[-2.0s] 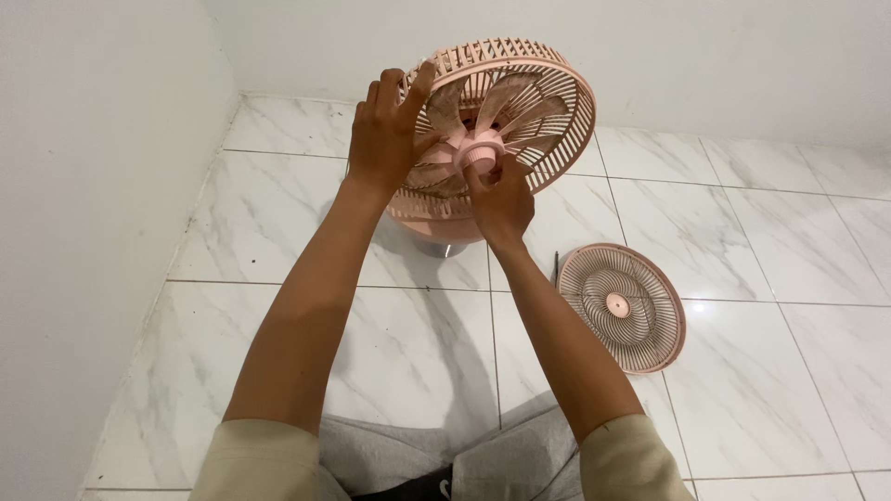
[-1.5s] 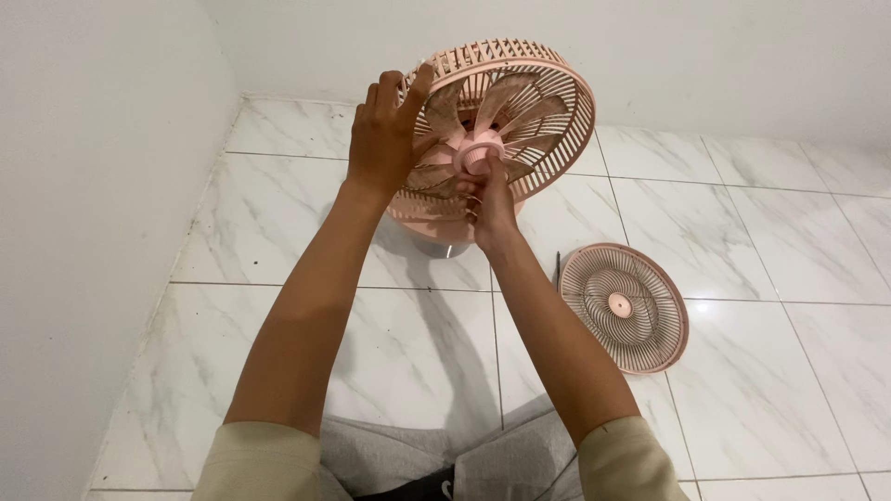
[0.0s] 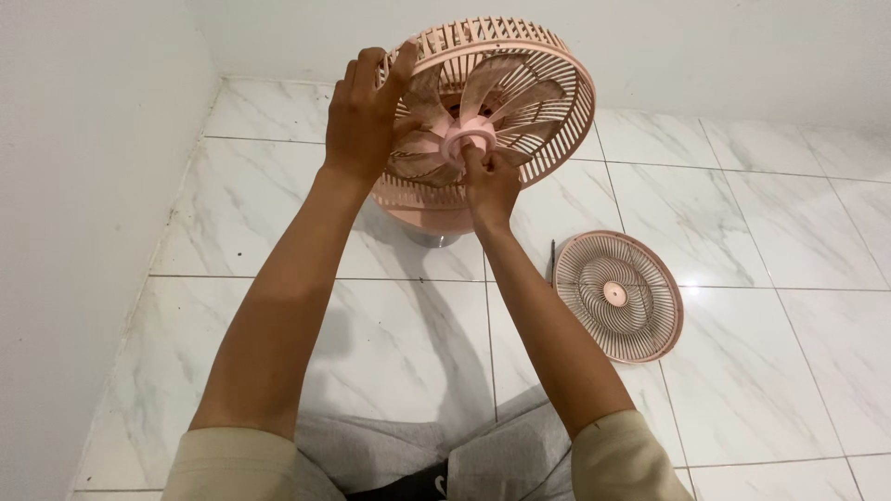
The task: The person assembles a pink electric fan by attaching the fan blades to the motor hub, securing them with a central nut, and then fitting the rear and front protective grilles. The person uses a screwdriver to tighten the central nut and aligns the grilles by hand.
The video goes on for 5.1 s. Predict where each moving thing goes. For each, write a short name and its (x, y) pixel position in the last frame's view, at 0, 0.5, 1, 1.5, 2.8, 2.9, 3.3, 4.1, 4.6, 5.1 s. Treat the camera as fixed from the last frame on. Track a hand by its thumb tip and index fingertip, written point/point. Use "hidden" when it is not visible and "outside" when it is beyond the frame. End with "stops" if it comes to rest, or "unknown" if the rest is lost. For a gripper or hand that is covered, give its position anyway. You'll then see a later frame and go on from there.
pink front fan grille: (615, 295) (615, 295) (615, 295) (615, 295) (615, 295) (615, 295) (615, 295) (619, 299) (615, 298) (631, 286)
pink electric fan body: (471, 122) (469, 123) (468, 124) (465, 117) (458, 157) stops
pink central blade nut: (469, 147) (467, 149) (464, 152) (466, 146) (485, 160) stops
left hand: (421, 124)/(411, 45) (419, 124)/(411, 42) (414, 120)/(408, 32) (420, 134)/(393, 36) (499, 255)/(502, 214) (515, 260)/(519, 221) (566, 294)/(571, 264) (557, 297)/(554, 276) (557, 297)/(554, 279) (549, 270)/(544, 266)
right hand: (468, 143)/(468, 174) (468, 144)/(467, 177) (463, 149)/(461, 179) (467, 160)/(476, 160) (535, 277)/(549, 234) (553, 280)/(570, 240) (619, 324)/(645, 291) (655, 361)/(670, 350) (649, 360)/(663, 353) (683, 344)/(698, 334)

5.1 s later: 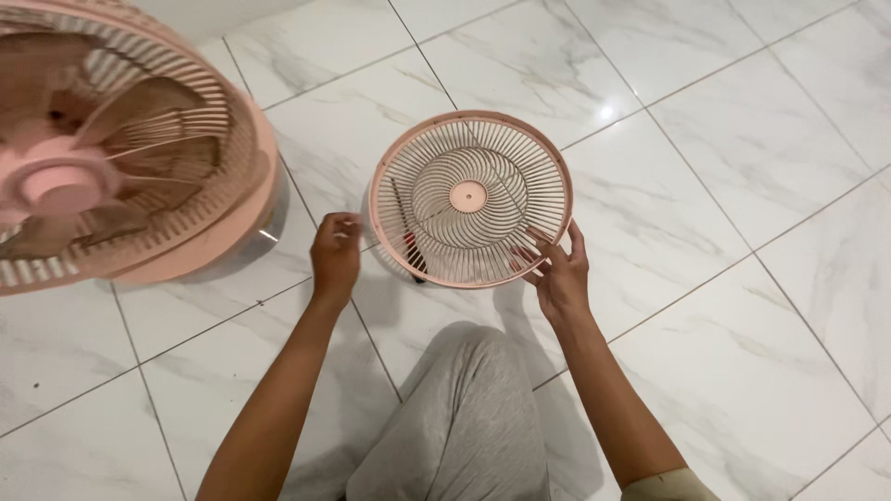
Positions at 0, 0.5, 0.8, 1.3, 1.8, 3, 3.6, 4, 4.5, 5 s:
pink front fan grille: (469, 198) (407, 231) (371, 271) (271, 316) (182, 390) (158, 364) (130, 328) (113, 285) (97, 214) (81, 164)
left hand: (362, 223)/(359, 219) (253, 280)/(255, 285) (253, 387)/(215, 334) (204, 395)/(188, 388) (130, 436)/(114, 431) (35, 446)/outside outside outside outside outside
right hand: (540, 245)/(562, 219) (512, 269)/(532, 234) (488, 283)/(500, 249) (417, 279)/(423, 248) (269, 413)/(244, 394) (307, 288)/(321, 272) (277, 282)/(296, 239) (285, 223)/(308, 212) (264, 164)/(291, 150) (234, 114)/(265, 103)

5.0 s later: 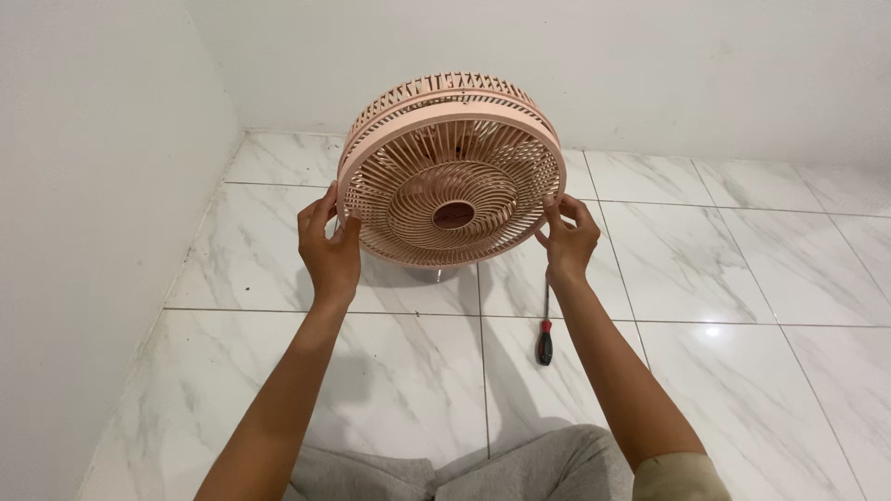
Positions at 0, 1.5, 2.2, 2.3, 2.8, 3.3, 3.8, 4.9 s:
left hand: (357, 213)/(337, 182) (353, 204)/(340, 179) (344, 190)/(330, 175) (344, 189)/(333, 177) (346, 191)/(340, 185) (363, 227)/(347, 213) (387, 253)/(376, 240) (400, 265)/(391, 261)
right hand: (545, 197)/(552, 198) (547, 190)/(554, 189) (546, 193)/(552, 192) (546, 193)/(552, 191) (549, 191)/(553, 190) (547, 193)/(552, 193) (509, 245)/(516, 221) (486, 255)/(487, 245)

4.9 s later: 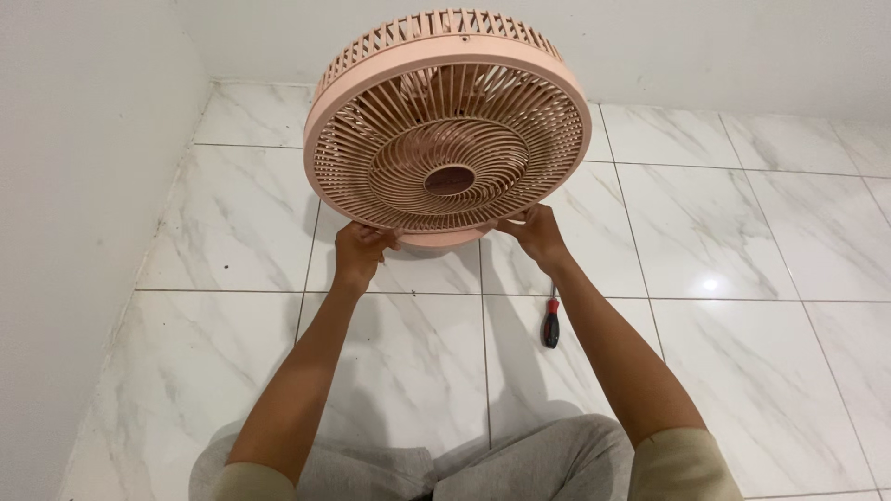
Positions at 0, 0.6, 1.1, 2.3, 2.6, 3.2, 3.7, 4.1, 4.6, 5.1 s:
pink front fan grille: (448, 143) (453, 141) (454, 138) (441, 272) (431, 277) (464, 189) (455, 145) (454, 139) stops
left hand: (399, 231)/(389, 227) (404, 229)/(395, 224) (421, 229)/(408, 221) (377, 257)/(361, 237) (364, 281)/(336, 257) (350, 219)/(322, 198) (337, 177)/(309, 150) (339, 174)/(306, 145) (341, 172)/(308, 144) (327, 167)/(309, 142)
right hand: (494, 222)/(496, 210) (494, 219)/(497, 214) (472, 226)/(477, 209) (487, 252)/(493, 229) (496, 285)/(502, 259) (582, 210)/(593, 205) (568, 160)/(588, 148) (568, 153)/(586, 139) (569, 149)/(581, 141) (565, 149)/(577, 141)

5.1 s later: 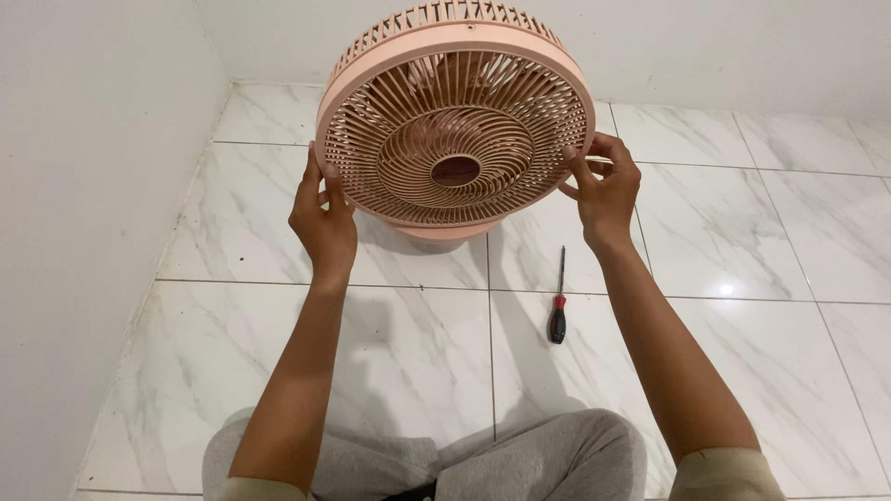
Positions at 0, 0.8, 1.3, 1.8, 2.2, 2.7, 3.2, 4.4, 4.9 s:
left hand: (333, 167)/(316, 143) (333, 165)/(332, 164) (348, 185)/(337, 174) (355, 193)/(343, 181) (367, 210)/(359, 198) (379, 216)/(364, 191) (388, 219)/(378, 204) (404, 224)/(392, 214) (316, 260)/(343, 255)
right hand: (565, 147)/(577, 140) (568, 147)/(576, 145) (571, 151)/(578, 149) (572, 151)/(574, 153) (548, 181)/(557, 171) (540, 193)/(545, 173) (534, 197)/(538, 177) (498, 215)/(501, 206) (515, 273)/(513, 259)

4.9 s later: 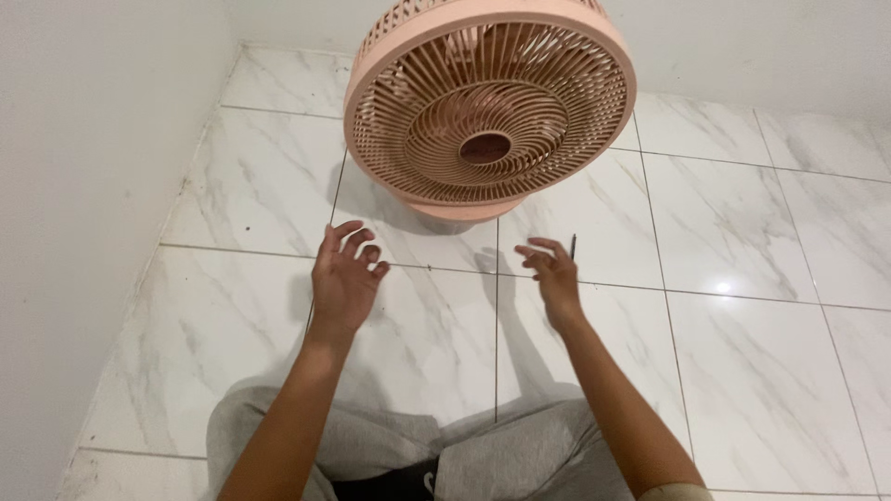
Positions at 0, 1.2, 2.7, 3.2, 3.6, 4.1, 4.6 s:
red and black screwdriver: (572, 250) (572, 250) (572, 250) (572, 250) (572, 250) (572, 250) (594, 287)
left hand: (333, 229)/(360, 226) (400, 258)/(419, 255) (457, 41)/outside (474, 259)/(477, 227) (519, 276)/(521, 255) (547, 270)/(546, 278) (553, 280)/(553, 292)
right hand: (529, 255)/(528, 241) (501, 268)/(503, 257) (568, 52)/outside (583, 249)/(622, 226) (596, 286)/(615, 275) (563, 308)/(574, 300) (553, 312)/(560, 310)

